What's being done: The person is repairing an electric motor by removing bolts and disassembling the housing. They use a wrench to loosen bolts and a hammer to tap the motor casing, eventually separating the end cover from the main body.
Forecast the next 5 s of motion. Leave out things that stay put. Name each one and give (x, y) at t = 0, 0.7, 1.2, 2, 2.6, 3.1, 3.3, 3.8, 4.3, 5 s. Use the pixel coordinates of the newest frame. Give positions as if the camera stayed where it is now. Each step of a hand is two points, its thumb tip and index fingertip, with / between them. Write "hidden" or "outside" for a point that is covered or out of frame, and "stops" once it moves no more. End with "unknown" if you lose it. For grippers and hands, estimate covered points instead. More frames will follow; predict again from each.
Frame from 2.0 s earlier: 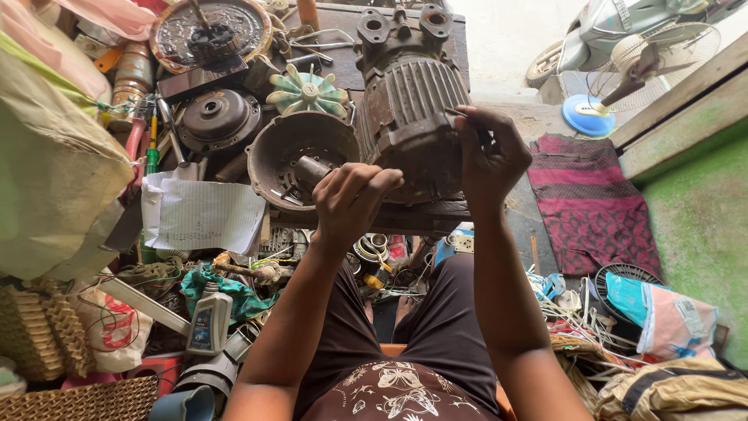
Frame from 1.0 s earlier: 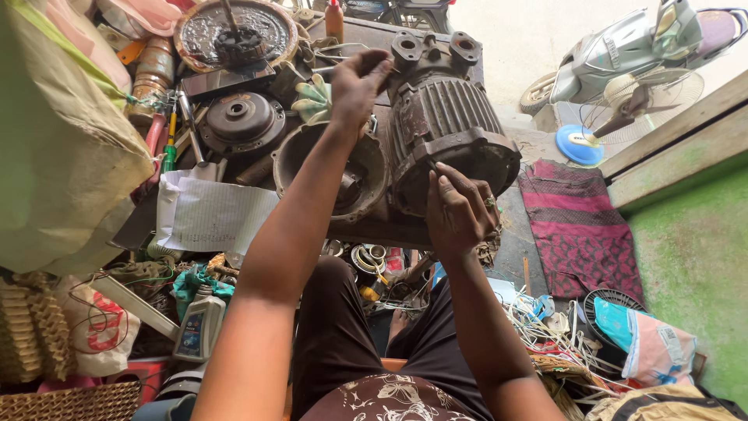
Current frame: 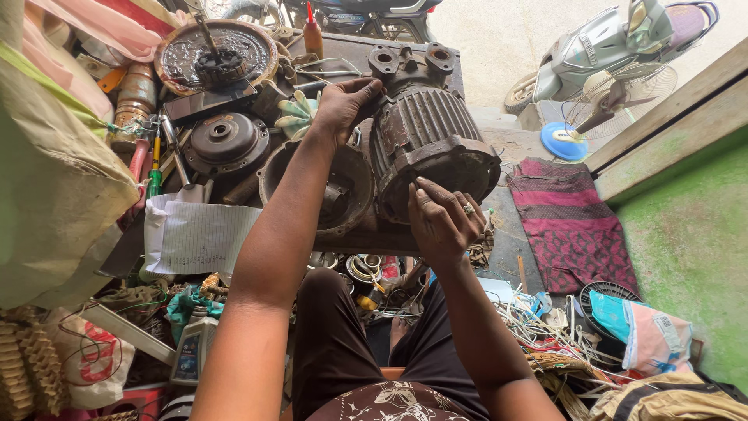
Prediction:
short metal pipe sleeve: (333, 196) (333, 196) (333, 196) (333, 196) (333, 196) (333, 196) (333, 196) (333, 196) (328, 194) (257, 128)
left hand: (377, 85)/(380, 82) (383, 91)/(385, 91) (380, 85)/(380, 81) (386, 87)/(377, 90) (388, 84)/(378, 87) (305, 163)/(288, 152) (303, 201)/(294, 189) (279, 165)/(273, 152) (322, 206)/(331, 174) (276, 138)/(255, 112)
right hand: (412, 184)/(420, 199) (397, 185)/(410, 179) (399, 179)/(418, 168) (398, 174)/(423, 179) (411, 184)/(423, 174) (405, 177)/(430, 180) (398, 172)/(433, 180) (406, 177)/(432, 169) (418, 180)/(422, 170) (414, 176)/(425, 167)

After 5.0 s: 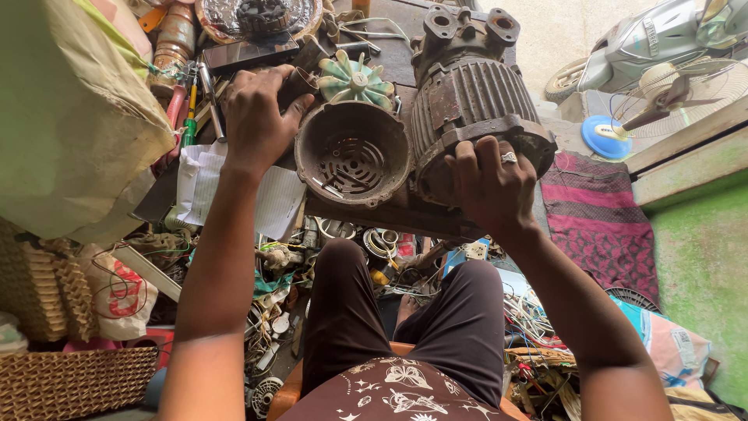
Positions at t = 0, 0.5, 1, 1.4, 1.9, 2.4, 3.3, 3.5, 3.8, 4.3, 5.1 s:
short metal pipe sleeve: (297, 87) (317, 91) stops
thin metal bolt: hidden hidden hidden (348, 150) (381, 185) (412, 211) (425, 222) (442, 240) (484, 213) (477, 206) (481, 204)
left hand: (311, 101)/(292, 70) (336, 131)/(334, 111) (333, 139)/(344, 141) (351, 161)/(353, 139) (378, 190)/(383, 174) (404, 221)/(388, 182) (420, 235)/(404, 219) (430, 245)/(424, 236) (433, 249)/(427, 232) (413, 239)/(408, 226) (419, 144)/(408, 131)
right hand: (450, 156)/(464, 148) (452, 159)/(465, 156) (447, 161)/(460, 158) (456, 168)/(445, 151) (439, 186)/(450, 169) (444, 194)/(426, 190) (421, 254)/(448, 232) (433, 256)/(446, 250) (479, 225)/(490, 216) (477, 218)/(482, 208) (485, 217)/(489, 209)

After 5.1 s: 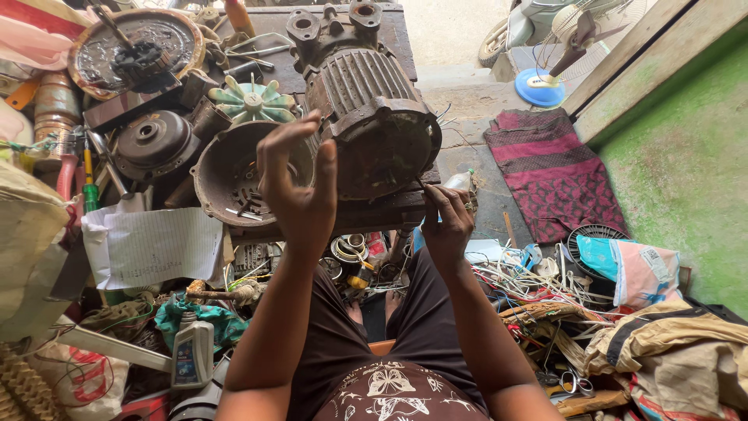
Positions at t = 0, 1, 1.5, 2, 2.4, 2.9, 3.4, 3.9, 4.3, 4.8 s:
thin metal bolt: (421, 184) (421, 184) (419, 183) (432, 165) (444, 147) (426, 129) hidden hidden hidden hidden
left hand: (326, 145)/(312, 135) (357, 118)/(359, 107) (356, 117)/(358, 105) (352, 118)/(355, 104) (346, 119)/(351, 106) (344, 119)/(349, 105) (349, 118)/(352, 104) (353, 122)/(353, 105) (315, 125)/(354, 105) (326, 120)/(350, 99)
right hand: (428, 194)/(428, 186) (425, 187)/(430, 195) (426, 196)/(426, 186) (438, 189)/(443, 194) (448, 155)/(458, 150) (424, 138)/(429, 134) (426, 129)/(442, 126) (421, 116)/(435, 128) (422, 108)/(436, 122) (424, 115)/(441, 122)

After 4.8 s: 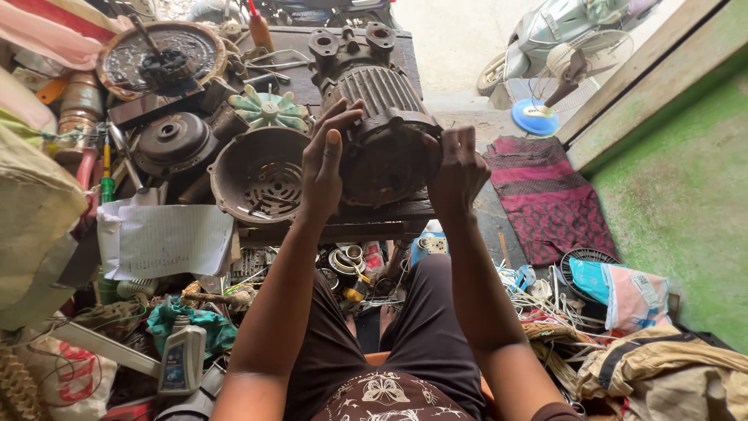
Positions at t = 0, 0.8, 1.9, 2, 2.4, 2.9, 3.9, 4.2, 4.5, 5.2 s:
thin metal bolt: hidden hidden hidden hidden (329, 244) (359, 252) (366, 207) hidden hidden hidden
left hand: (337, 130)/(360, 113) (367, 152)/(363, 144) (257, 192)/(261, 186) (257, 193)/(259, 176) (320, 237)/(298, 226) (349, 262)/(338, 253) (349, 259)/(339, 253) (346, 259)/(337, 254) (350, 257)/(341, 252) (354, 256)/(345, 249)
right hand: (427, 133)/(443, 140) (440, 134)/(449, 136) (434, 125)/(443, 145) (430, 133)/(450, 141) (356, 259)/(363, 231) (375, 251)/(371, 242) (364, 208)/(370, 208) (364, 211)/(375, 208) (370, 208)/(370, 203) (369, 205)/(369, 203)

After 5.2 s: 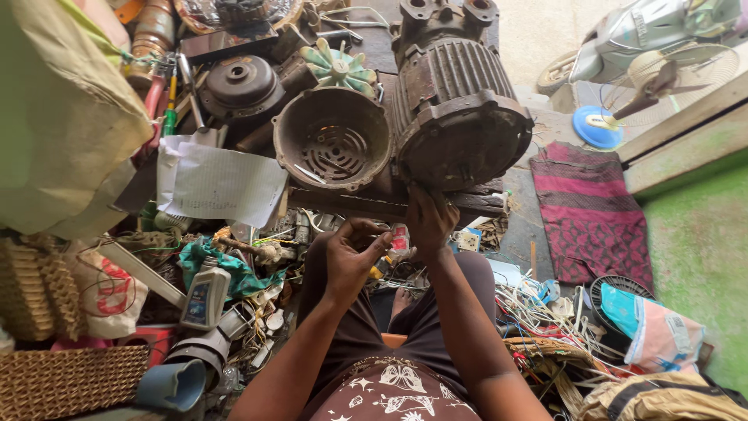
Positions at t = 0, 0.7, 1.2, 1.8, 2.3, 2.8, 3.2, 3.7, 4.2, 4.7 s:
steel wrench: hidden hidden hidden hidden hidden hidden hidden (373, 200) (382, 204) (433, 211)
left hand: (389, 238)/(381, 229) (367, 216)/(358, 210) (320, 191)/(302, 184) (332, 177)/(310, 166) (328, 182)/(310, 164) (304, 161)/(305, 148) (301, 159)/(298, 146) (295, 156)/(297, 147) (323, 167)/(317, 168) (324, 175)/(277, 163)
right hand: (412, 189)/(413, 187) (404, 188)/(416, 184) (407, 186)/(413, 183) (410, 184)/(416, 184) (408, 185)/(419, 190) (361, 189)/(363, 172) (353, 188)/(363, 169) (375, 227)/(382, 214) (378, 229)/(374, 221) (443, 232)/(441, 218)

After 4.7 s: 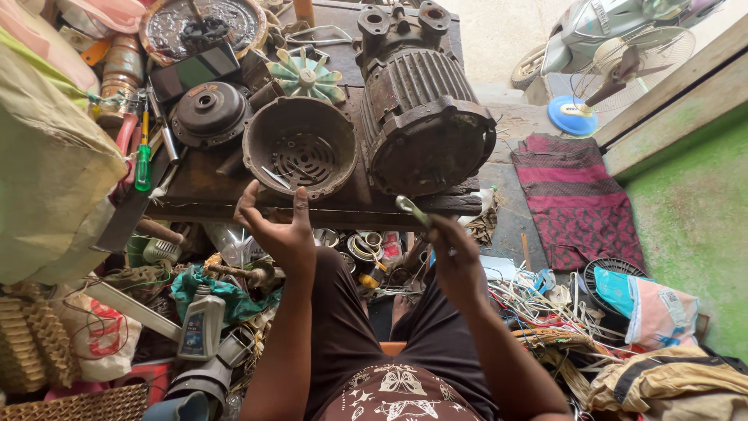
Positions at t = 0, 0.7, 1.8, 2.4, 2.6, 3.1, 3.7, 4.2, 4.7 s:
steel wrench: (418, 214) (429, 142) (414, 170) (422, 169) (407, 168) (380, 153) (385, 164) (335, 177) (347, 176)
left hand: (306, 191)/(259, 184) (396, 144)/(393, 131) (404, 137)/(397, 127) (405, 133)/(398, 128) (404, 135)/(396, 129) (350, 173)/(346, 165) (367, 185)/(366, 174) (334, 197)/(336, 192) (346, 201)/(345, 195)
right hand: (430, 234)/(427, 220) (464, 145)/(462, 137) (431, 193)/(436, 195) (445, 189)/(450, 192) (416, 194)/(418, 190) (361, 165)/(352, 165) (378, 179)/(381, 171) (399, 139)/(404, 134) (395, 138)/(418, 133)

